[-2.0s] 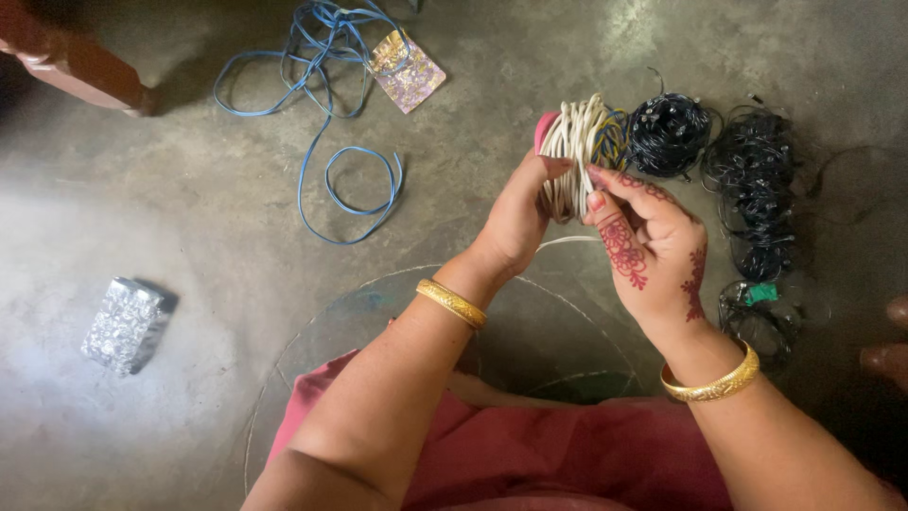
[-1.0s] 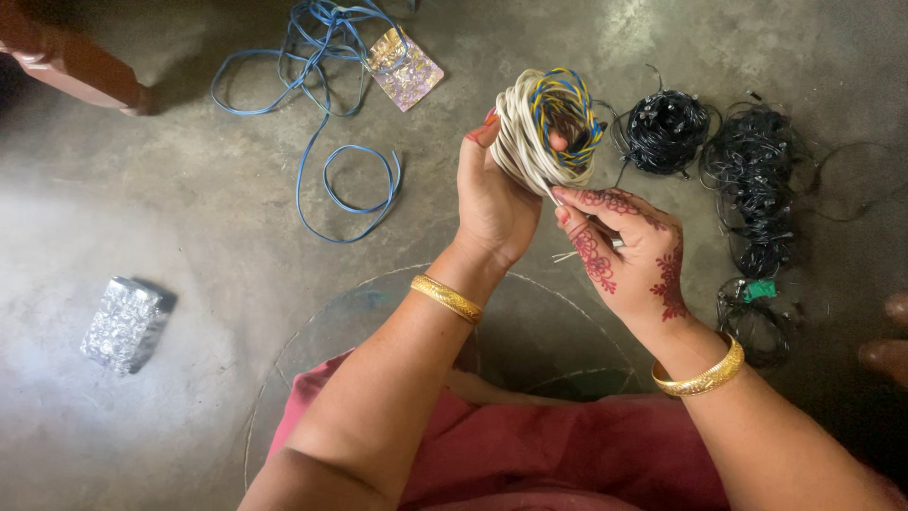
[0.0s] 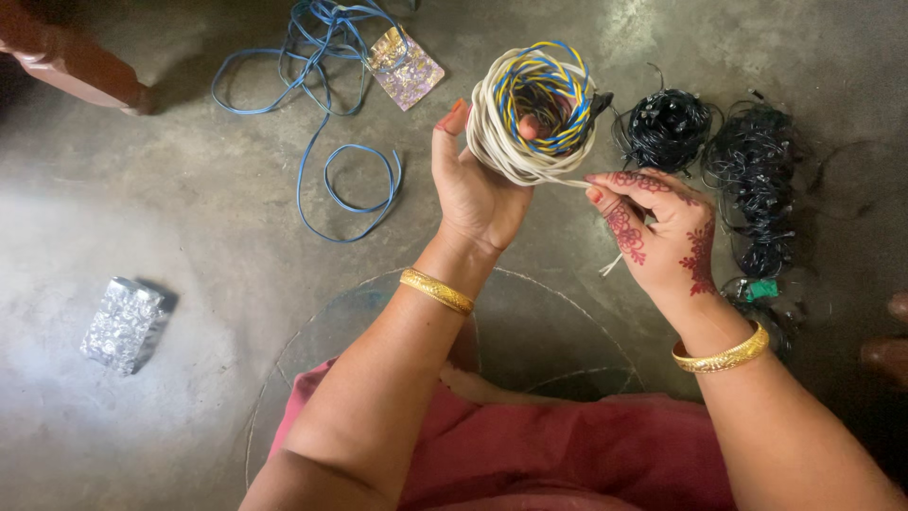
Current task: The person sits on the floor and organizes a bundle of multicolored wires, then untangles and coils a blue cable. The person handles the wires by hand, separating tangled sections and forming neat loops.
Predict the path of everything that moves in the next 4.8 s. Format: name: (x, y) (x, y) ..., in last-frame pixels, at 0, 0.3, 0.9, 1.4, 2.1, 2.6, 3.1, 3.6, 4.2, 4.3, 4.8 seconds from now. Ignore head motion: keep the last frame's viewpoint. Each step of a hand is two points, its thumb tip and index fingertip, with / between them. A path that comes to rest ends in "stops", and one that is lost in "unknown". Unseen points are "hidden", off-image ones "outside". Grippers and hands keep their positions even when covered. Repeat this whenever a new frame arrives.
coil of multicolored wires: (532, 114) (536, 114) (584, 136) (642, 215) (635, 183) (613, 184) (594, 192) (598, 201) (587, 189) (589, 193) (595, 199)
left hand: (455, 106)/(522, 85) (448, 97)/(514, 111) (574, 180)/(582, 143) (612, 239)/(607, 242) (588, 230)/(607, 207) (611, 231)/(602, 171) (561, 207)/(592, 147) (560, 219)/(596, 159) (536, 206)/(584, 144) (550, 208)/(586, 150) (574, 210)/(588, 170)
right hand: (594, 190)/(596, 175) (600, 187)/(603, 170) (658, 167)/(667, 158) (701, 141)/(705, 139) (699, 140)/(701, 126) (696, 160)/(696, 154) (687, 181)/(692, 160) (682, 162)/(702, 156) (681, 163)/(674, 158) (676, 166)/(669, 162) (665, 162)/(671, 158)

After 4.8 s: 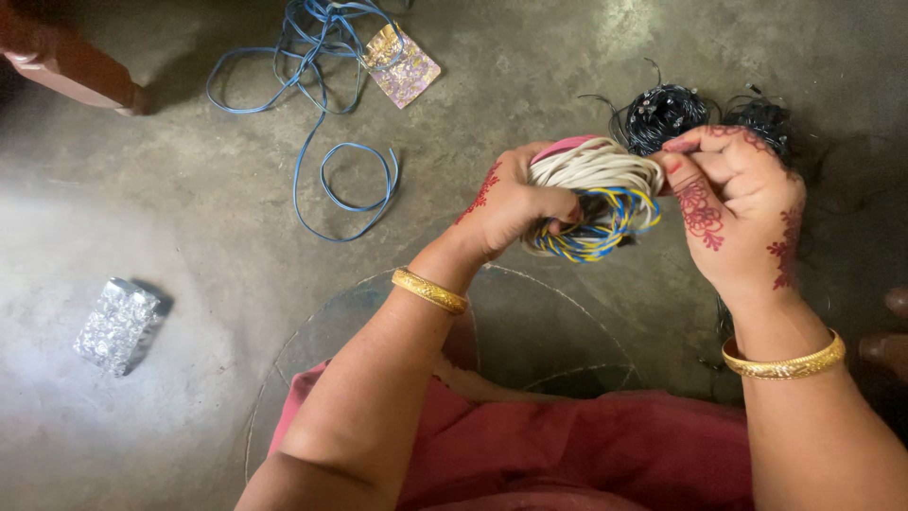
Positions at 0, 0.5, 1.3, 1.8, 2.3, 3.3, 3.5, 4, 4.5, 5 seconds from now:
coil of multicolored wires: (593, 196) (585, 202) (612, 197) (603, 182) (295, 119) (244, 206) stops
blue cable: (319, 91) (319, 91) (319, 91) (319, 91) (319, 91) (319, 91) (303, 107) (358, 130) (440, 178) (521, 156)
left hand: (572, 207)/(586, 166) (577, 209)/(581, 176) (606, 171)/(608, 167) (591, 171)/(589, 160) (299, 118)/(288, 118) (344, 140)/(320, 150) (422, 191)/(377, 168) (548, 242)/(551, 245) (652, 288)/(646, 265) (495, 140)/(492, 97)
right hand: (664, 159)/(669, 154) (602, 204)/(651, 164) (627, 211)/(619, 184) (605, 200)/(614, 187) (586, 208)/(586, 190) (579, 219)/(578, 213) (581, 218)/(577, 213) (593, 211)/(591, 200) (596, 195)/(608, 176) (729, 211)/(743, 209)

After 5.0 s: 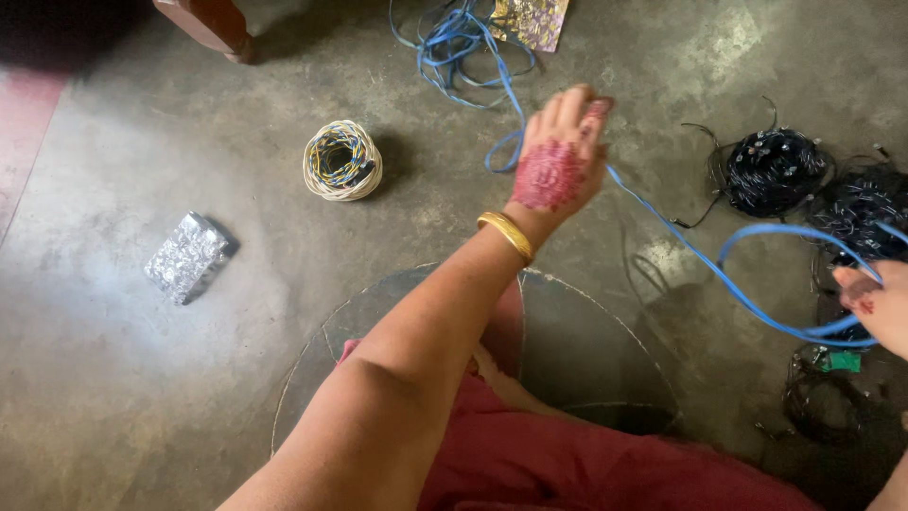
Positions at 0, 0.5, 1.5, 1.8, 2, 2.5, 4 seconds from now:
blue cable: (610, 170) (581, 138) (589, 148) (611, 179) (638, 231) (686, 224) (664, 156)
left hand: (597, 148)/(606, 104) (538, 188)/(540, 166) (513, 154)/(519, 140) (534, 144)/(563, 121) (594, 195)/(618, 178) (649, 171)/(620, 170) (562, 131)/(572, 131)
right hand: (823, 272)/(839, 273) (794, 267)/(809, 275) (727, 284)/(740, 264) (680, 241)/(689, 209) (637, 241)/(655, 197) (746, 201)/(729, 208) (764, 221)/(761, 201)

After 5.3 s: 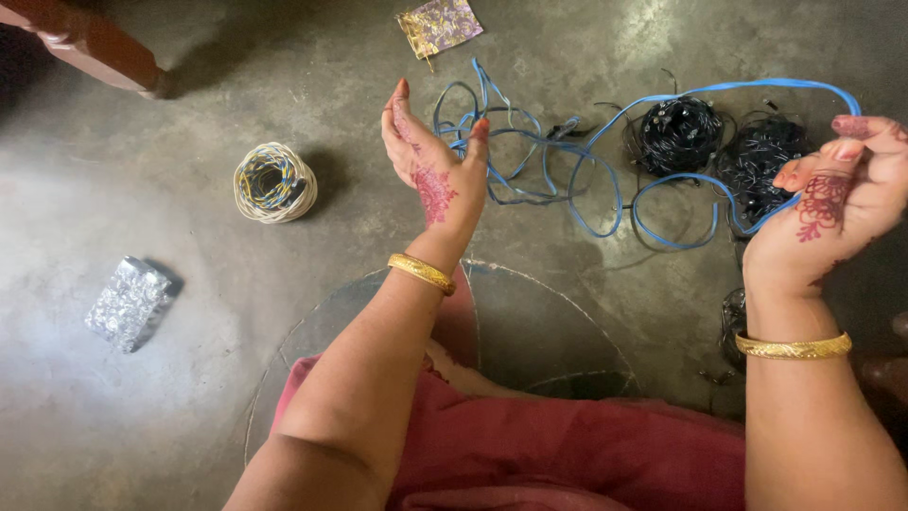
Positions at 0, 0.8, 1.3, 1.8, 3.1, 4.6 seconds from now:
blue cable: (567, 156) (539, 153) (526, 154) (578, 129) (564, 132) (580, 144)
left hand: (481, 118)/(413, 83) (504, 137)/(497, 127) (448, 109)/(434, 98) (506, 152)/(507, 121) (601, 218)/(601, 209) (600, 203)/(601, 195)
right hand: (846, 146)/(831, 146) (872, 186)/(858, 203) outside/(903, 192) outside/(907, 166) (616, 219)/(623, 191) (663, 179)/(672, 172)

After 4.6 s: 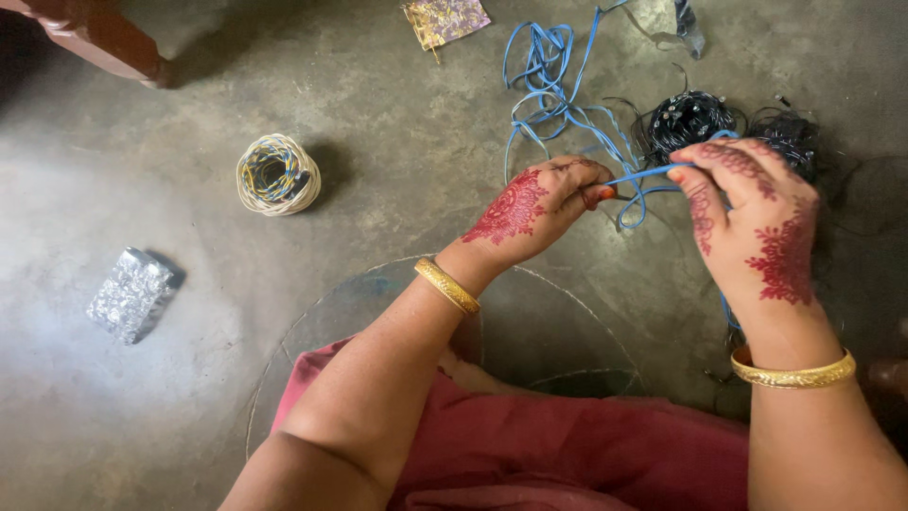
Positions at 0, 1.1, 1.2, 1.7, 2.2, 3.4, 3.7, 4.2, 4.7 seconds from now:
blue cable: (589, 135) (588, 129) (588, 130) (573, 120) (598, 133) (593, 141) (601, 150) (615, 165) (616, 155)
left hand: (608, 195)/(609, 187) (601, 165)/(623, 202) (594, 158)/(628, 196) (616, 182)/(636, 213) (562, 112)/(595, 147) (591, 168)/(614, 177) (602, 190)/(613, 211) (608, 178)/(625, 215) (606, 178)/(616, 210)
right hand: (674, 171)/(683, 163) (641, 187)/(636, 172) (648, 185)/(642, 171) (649, 187)/(632, 163) (684, 156)/(684, 151) (605, 252)/(589, 238) (631, 230)/(625, 210) (659, 173)/(664, 160) (642, 186)/(634, 156)

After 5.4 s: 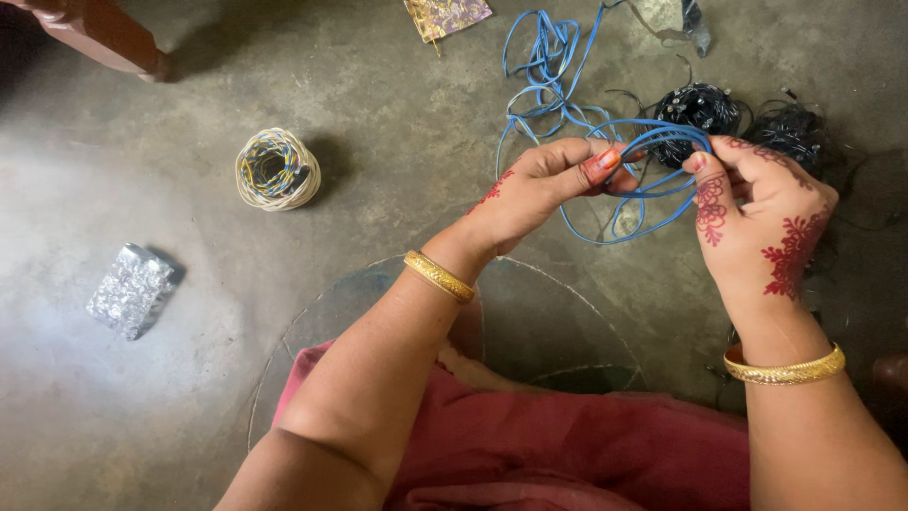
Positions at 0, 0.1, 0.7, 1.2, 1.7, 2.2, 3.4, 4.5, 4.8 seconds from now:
blue cable: (617, 156) (617, 156) (613, 157) (613, 161) (607, 180) (602, 174) (611, 158) (610, 174) (611, 174)
left hand: (605, 158)/(629, 165) (610, 165)/(629, 168) (593, 150)/(602, 141) (587, 150)/(614, 168) (594, 178)/(617, 196) (582, 183)/(611, 190) (598, 179)/(619, 157) (600, 167)/(629, 185) (608, 168)/(640, 187)
right hand: (703, 157)/(708, 145) (700, 159)/(703, 147) (670, 175)/(674, 159) (673, 173)/(677, 156) (653, 191)/(653, 167) (635, 188)/(629, 166) (670, 161)/(668, 146) (659, 178)/(656, 154) (657, 173)/(654, 157)

